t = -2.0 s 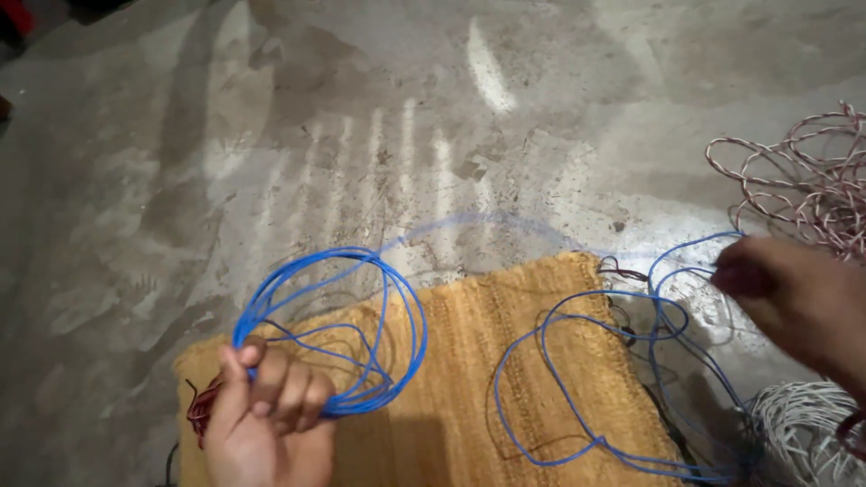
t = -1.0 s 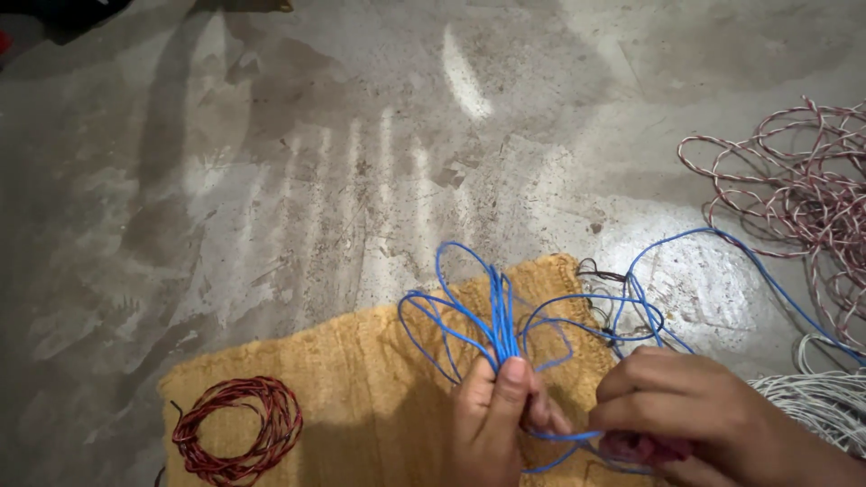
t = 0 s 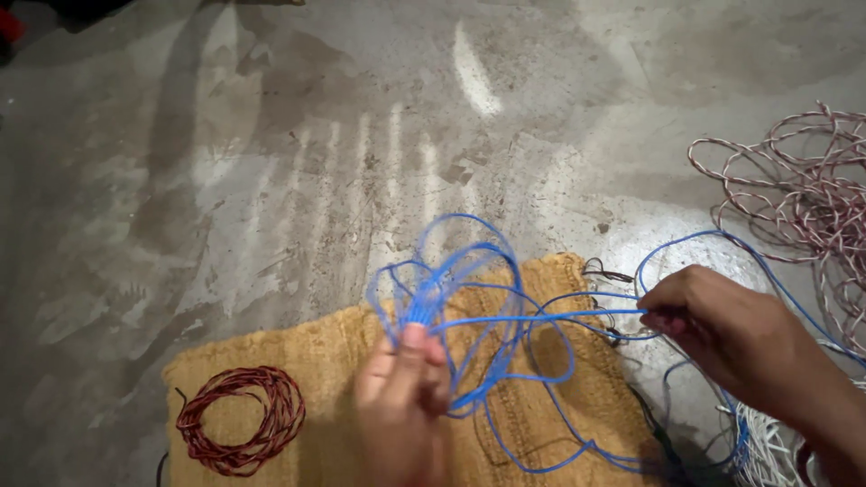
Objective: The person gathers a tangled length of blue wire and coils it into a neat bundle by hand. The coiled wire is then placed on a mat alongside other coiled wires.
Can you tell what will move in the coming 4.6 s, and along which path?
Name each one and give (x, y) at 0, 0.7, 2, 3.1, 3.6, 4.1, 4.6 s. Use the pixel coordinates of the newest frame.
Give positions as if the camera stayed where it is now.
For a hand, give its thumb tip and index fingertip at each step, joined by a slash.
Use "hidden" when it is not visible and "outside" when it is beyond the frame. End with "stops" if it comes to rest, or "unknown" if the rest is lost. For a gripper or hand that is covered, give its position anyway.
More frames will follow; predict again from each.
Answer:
blue wire: (447, 308) (513, 341) (559, 357) (376, 325) (530, 349) (514, 336) (393, 311)
maroon cloth: (673, 322) (680, 340) (637, 394) (747, 254) (735, 380) (603, 390) (639, 323)
left hand: (408, 330)/(427, 352) (497, 372)/(504, 409) (568, 395)/(570, 429) (260, 345)/(298, 368) (524, 368)/(535, 399) (495, 358)/(508, 387) (320, 326)/(350, 345)
right hand: (654, 321)/(646, 307) (661, 360)/(632, 318) (633, 410)/(608, 364) (723, 254)/(725, 236) (763, 340)/(740, 305) (592, 391)/(580, 369) (625, 322)/(625, 307)

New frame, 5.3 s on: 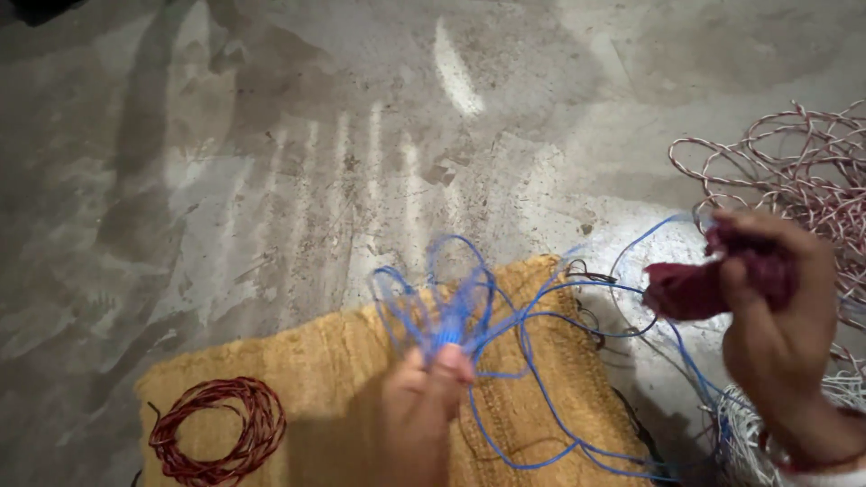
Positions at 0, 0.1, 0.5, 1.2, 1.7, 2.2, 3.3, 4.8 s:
blue wire: (451, 318) (494, 325) (533, 338) (303, 330) (279, 339) (350, 315) (545, 353) (524, 351)
maroon cloth: (714, 281) (684, 317) (597, 400) (618, 359) (659, 291) hidden (615, 397) (629, 359)
left hand: (445, 357)/(456, 377) (494, 365)/(505, 392) (526, 368)/(536, 396) (175, 366)/(209, 386) (183, 368)/(219, 368) (325, 326)/(353, 342) (559, 396)/(564, 398) (535, 372)/(536, 385)
right hand: (727, 266)/(750, 233) (693, 316)/(712, 277) (581, 400)/(574, 376) (602, 359)/(590, 345) (646, 296)/(642, 278) (607, 445)/(600, 425) (598, 403)/(594, 368) (617, 359)/(617, 306)

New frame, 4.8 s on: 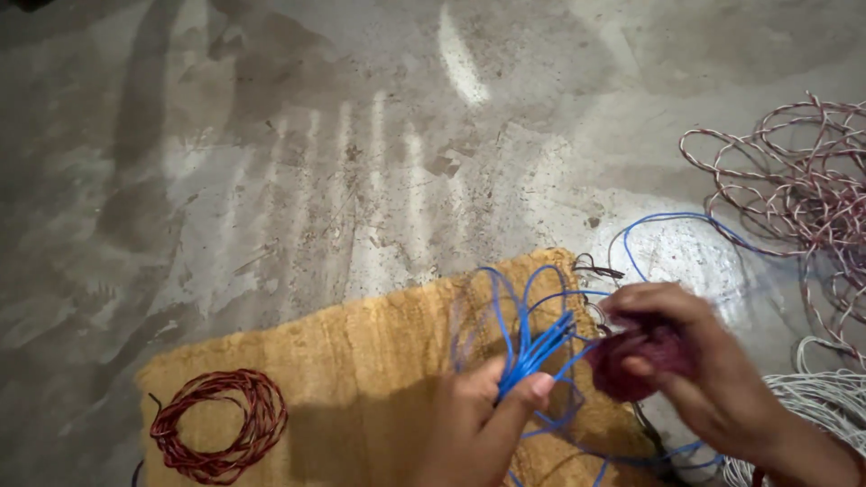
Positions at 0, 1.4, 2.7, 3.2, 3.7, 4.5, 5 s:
blue wire: (530, 349) (324, 311) (519, 340) (497, 337) (306, 317) (330, 328) (424, 320)
maroon cloth: (639, 358) (699, 319) (624, 378) (592, 377) (665, 290) (636, 385) (609, 469)
left hand: (542, 371)/(543, 384) (300, 323)/(313, 339) (537, 367)/(534, 377) (495, 344)/(501, 372) (198, 348)/(236, 360) (269, 325)/(292, 340) (436, 329)/(468, 344)
right hand: (626, 358)/(627, 303) (669, 279)/(664, 278) (601, 345)/(615, 324) (581, 400)/(577, 373) (647, 307)/(654, 288) (644, 403)/(630, 384) outside

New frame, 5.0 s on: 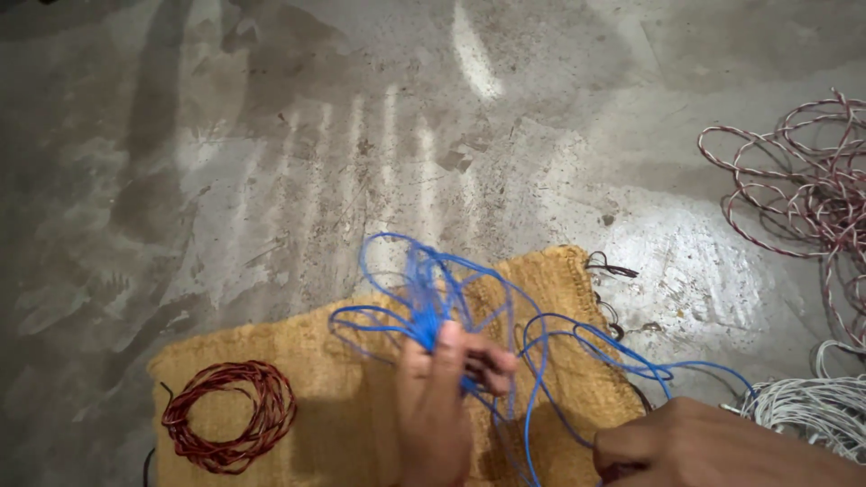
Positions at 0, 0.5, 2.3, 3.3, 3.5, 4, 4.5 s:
blue wire: (433, 318) (519, 332) (424, 309) (490, 333) (522, 337) (392, 312) (508, 335)
maroon cloth: (620, 472) hidden (797, 249) (610, 392) (606, 408) (623, 358) (640, 369)
left hand: (445, 327)/(477, 343) (550, 363)/(547, 392) (444, 332)/(446, 344) (519, 344)/(533, 362) (551, 357)/(550, 379) (386, 320)/(398, 328) (539, 357)/(544, 368)
right hand: outside (627, 453)/(609, 426) (784, 253)/(818, 211) (613, 381)/(592, 343) (598, 395)/(582, 364) (604, 354)/(597, 347) (650, 328)/(627, 315)

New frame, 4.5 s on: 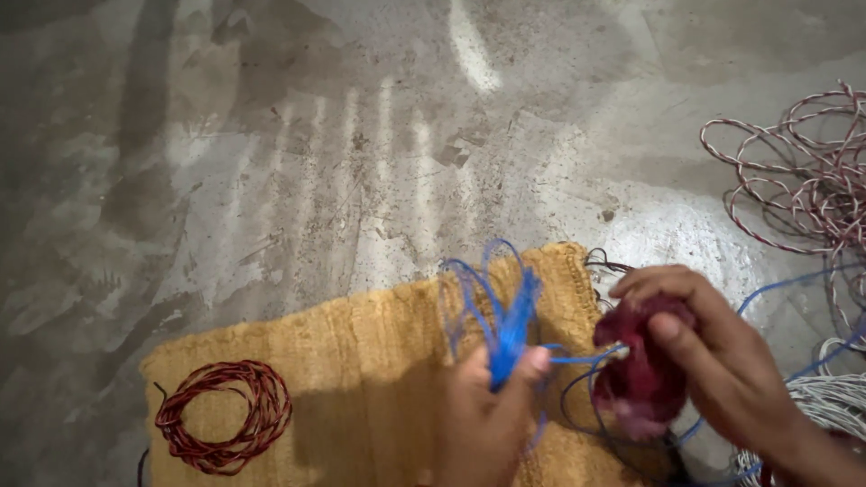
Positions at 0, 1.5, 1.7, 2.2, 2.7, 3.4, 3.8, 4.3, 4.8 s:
blue wire: (509, 331) (486, 326) (545, 338) (506, 327) (438, 313) (289, 345) (356, 335) (515, 337) (546, 365)
maroon cloth: (643, 365) (677, 333) (626, 392) (633, 412) (610, 366) (755, 253) (704, 319) (613, 437) hidden
left hand: (541, 354)/(545, 365) (514, 339)/(515, 351) (568, 361)/(568, 376) (540, 344)/(543, 356) (456, 324)/(461, 335) (197, 346)/(228, 357) (307, 317)/(327, 340) (547, 356)/(558, 377) (576, 398)/(576, 399)
right hand: (653, 324)/(630, 310) (722, 272)/(693, 273) (629, 341)/(615, 322) (608, 360)/(604, 349) (596, 379)/(590, 357) (717, 252)/(722, 243) (628, 381)/(618, 354) (612, 455)/(600, 414) (606, 417)/(595, 374)

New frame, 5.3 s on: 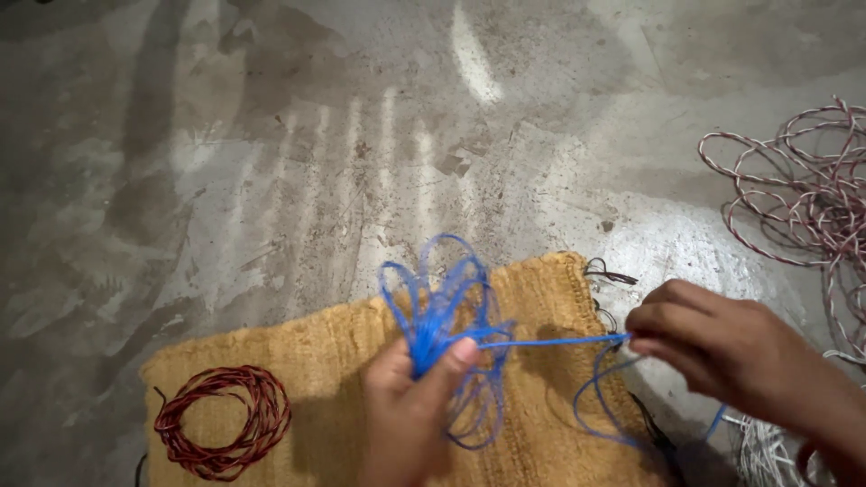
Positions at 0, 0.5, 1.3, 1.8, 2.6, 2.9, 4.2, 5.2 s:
blue wire: (447, 335) (345, 333) (509, 344) (504, 345) (418, 324) (373, 325) (437, 331) (312, 358)
maroon cloth: hidden hidden (652, 360) (591, 389) (623, 309) (649, 286) (584, 370) (750, 239)
left hand: (469, 348)/(471, 351) (341, 336)/(340, 329) (537, 371)/(533, 375) (541, 356)/(544, 352) (421, 320)/(424, 321) (355, 319)/(359, 322) (456, 336)/(453, 335) (225, 349)/(258, 355)
right hand: (636, 361)/(628, 334) (717, 280)/(720, 260) (666, 329)/(650, 303) (587, 381)/(572, 350) (620, 330)/(614, 306) (643, 300)/(645, 283) (582, 387)/(575, 362) (743, 260)/(744, 240)

